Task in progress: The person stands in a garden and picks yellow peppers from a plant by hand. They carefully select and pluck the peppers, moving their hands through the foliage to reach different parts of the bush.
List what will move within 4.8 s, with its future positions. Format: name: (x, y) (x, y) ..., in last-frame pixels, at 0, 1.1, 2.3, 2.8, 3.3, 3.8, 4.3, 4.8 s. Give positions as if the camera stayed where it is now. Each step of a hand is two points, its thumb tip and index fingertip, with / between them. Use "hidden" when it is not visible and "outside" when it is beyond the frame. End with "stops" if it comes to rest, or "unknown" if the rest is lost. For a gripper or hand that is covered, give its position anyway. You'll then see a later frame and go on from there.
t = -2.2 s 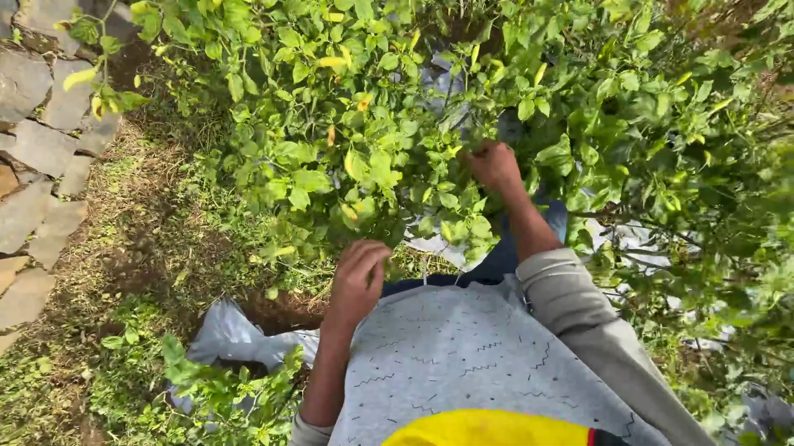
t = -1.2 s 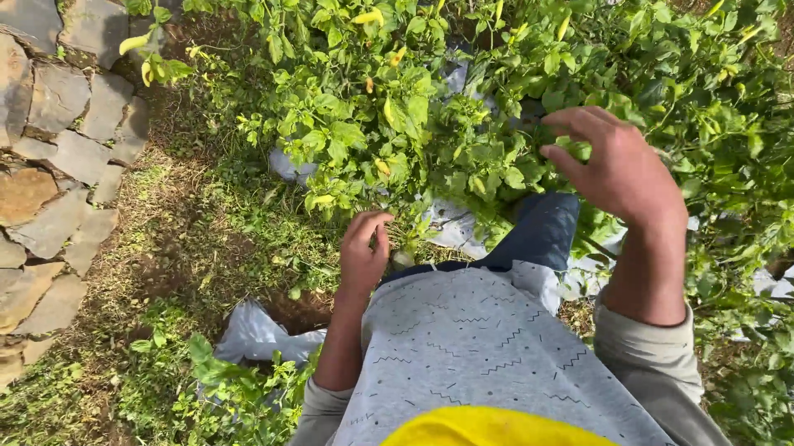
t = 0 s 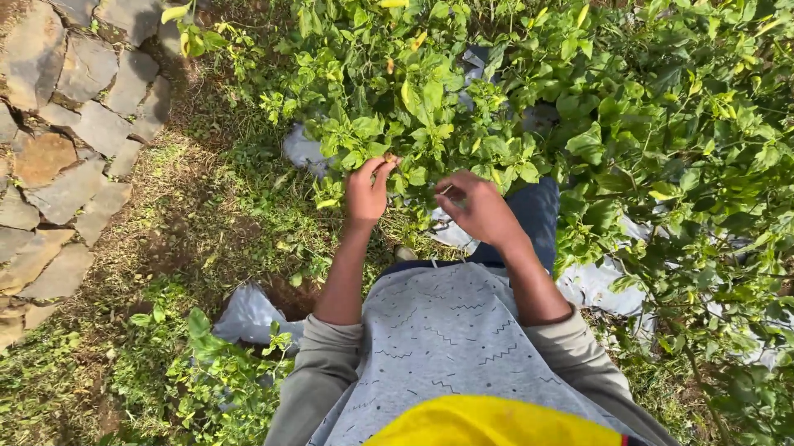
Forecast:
small yellow-orange pepper: (392, 159) (396, 155) (370, 189) (373, 191) (369, 193) hidden hidden hidden
left hand: (388, 165)/(391, 165) (390, 163)/(392, 154) (388, 188)/(381, 194) (402, 192)/(390, 204) (394, 196)/(388, 204) (380, 200)/(383, 213) (391, 205)/(387, 219) (385, 204)/(380, 214)
right hand: (437, 202)/(435, 190) (408, 172)/(410, 171) (406, 209)/(398, 198) (407, 215)/(397, 206) (404, 217)/(396, 210) (430, 182)/(425, 173) (441, 119)/(441, 110) (421, 142)/(424, 141)

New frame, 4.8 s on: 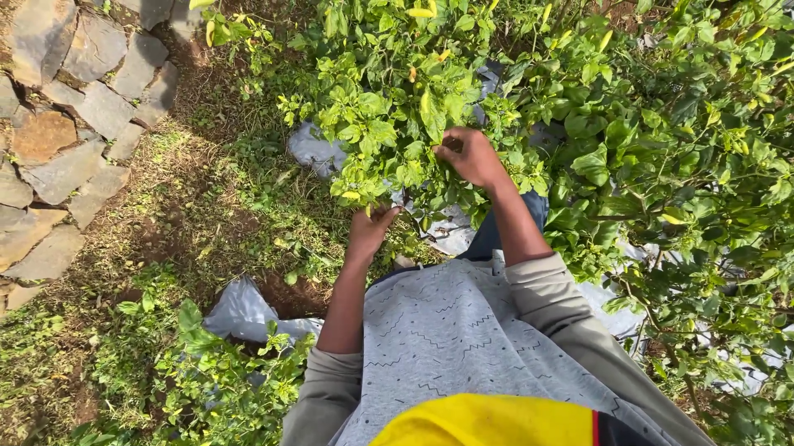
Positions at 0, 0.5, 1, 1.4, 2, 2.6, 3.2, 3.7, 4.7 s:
green leaf sprig: hidden hidden hidden hidden hidden hidden hidden (543, 159) (468, 220)
left hand: (397, 211)/(391, 220) (393, 211)/(388, 218) (389, 214)/(388, 218) (383, 213)/(384, 210) (380, 209)/(381, 209) (381, 206)/(380, 202) (376, 218)/(377, 213) (375, 212)/(374, 206) (452, 220)/(461, 207)
right hand: (438, 152)/(440, 151) (435, 156)/(440, 158) (436, 147)/(443, 149) (520, 115)/(524, 106) (523, 189)/(531, 171) (483, 184)/(487, 167) (543, 132)/(529, 138) (525, 151)/(513, 165) (455, 203)/(458, 197)

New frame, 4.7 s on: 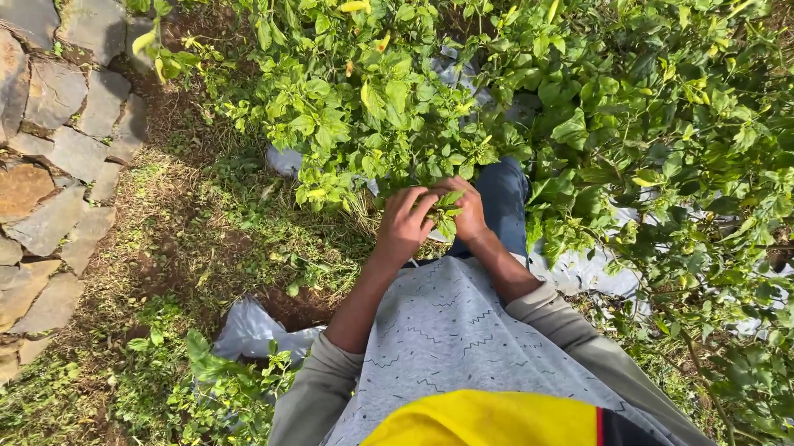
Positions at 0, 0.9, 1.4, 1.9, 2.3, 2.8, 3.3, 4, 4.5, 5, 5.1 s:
left hand: (430, 216)/(435, 202) (372, 182)/(355, 182) (377, 189)/(371, 198) (381, 193)/(374, 203) (379, 192)/(372, 202) (373, 187)/(368, 192) (372, 190)/(368, 191) (374, 188)/(368, 192) (380, 190)/(368, 192) (393, 205)/(394, 194) (387, 209)/(391, 199)
right hand: (429, 198)/(432, 191) (432, 176)/(428, 171) (421, 166)/(422, 164) (427, 176)/(449, 163) (423, 176)/(430, 168) (445, 194)/(462, 180) (471, 162)/(476, 167) (470, 168)/(483, 174) (454, 170)/(459, 180) (435, 199)/(442, 189) (438, 202)/(446, 187)

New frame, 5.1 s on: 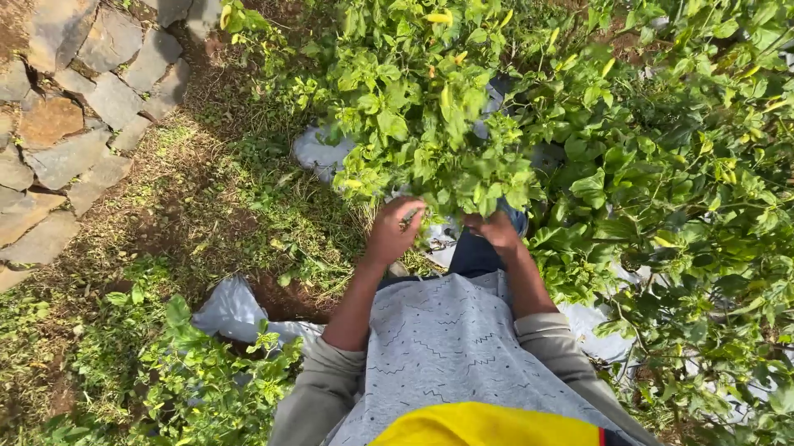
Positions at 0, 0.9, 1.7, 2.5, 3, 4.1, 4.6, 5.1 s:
left hand: (418, 213)/(424, 205) (362, 248)/(364, 245) (367, 301)/(367, 304) (351, 287)/(353, 285) (314, 213)/(325, 208) (359, 117)/(358, 104) (345, 121)/(349, 107) (342, 124)/(346, 108)
right hand: (461, 221)/(471, 209) (437, 237)/(443, 242) (411, 276)/(413, 267) (386, 272)/(385, 267) (412, 175)/(407, 159) (358, 97)/(348, 87) (364, 126)/(367, 116) (358, 141)/(369, 135)

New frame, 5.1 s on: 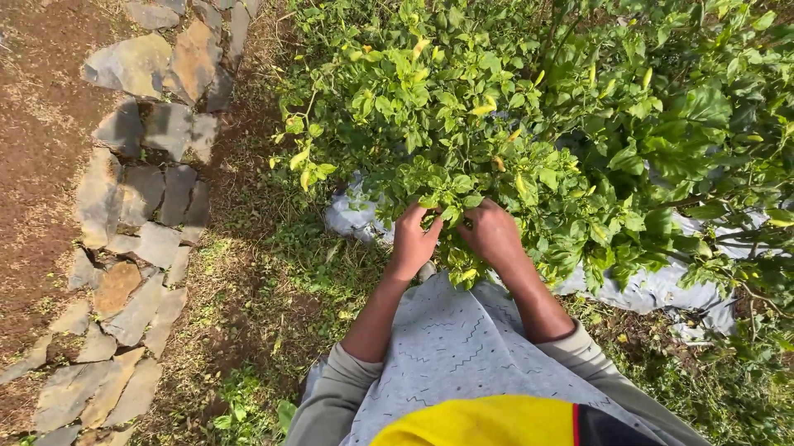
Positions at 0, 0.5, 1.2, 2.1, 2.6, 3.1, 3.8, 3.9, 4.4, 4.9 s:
left hand: (437, 218)/(438, 203) (435, 223)/(435, 212) (433, 226)/(440, 204) (445, 200)/(455, 198) (445, 193)/(458, 186) (440, 193)/(447, 190) (438, 204)/(448, 198) (439, 206)/(449, 200) (440, 209)/(449, 204) (441, 212)/(446, 205)
right hand: (461, 228)/(467, 218) (461, 239)/(464, 235) (483, 227)/(484, 215) (458, 259)/(456, 252) (463, 265)/(459, 262) (463, 221)/(460, 215) (455, 205)/(453, 201) (457, 206)/(455, 202) stops

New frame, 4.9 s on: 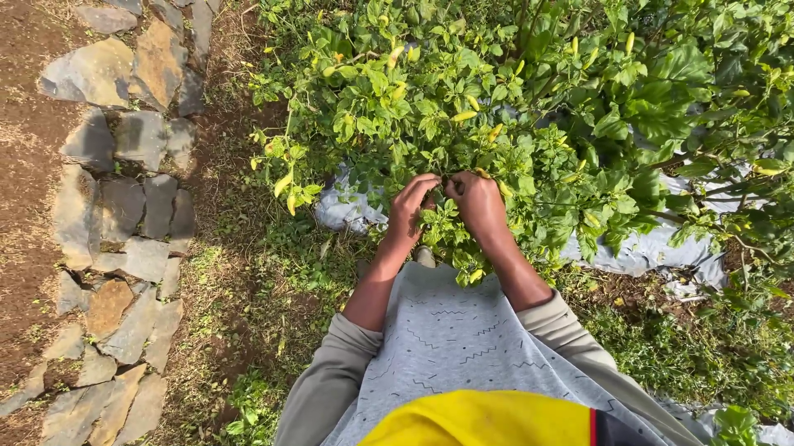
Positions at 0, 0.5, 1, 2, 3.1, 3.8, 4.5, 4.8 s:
left hand: (433, 196)/(438, 188) (439, 194)/(442, 184) (449, 194)/(454, 183) (452, 190)/(456, 179) (437, 222)/(454, 192) (447, 196)/(455, 188) (465, 200)/(460, 172) (456, 199)/(451, 179)
right hand: (448, 187)/(450, 186) (450, 196)/(455, 193) (456, 183)/(462, 171) (455, 189)/(458, 188) (488, 195)/(479, 183) (486, 221)/(479, 206) (439, 279)/(428, 251) (439, 264)/(433, 244)

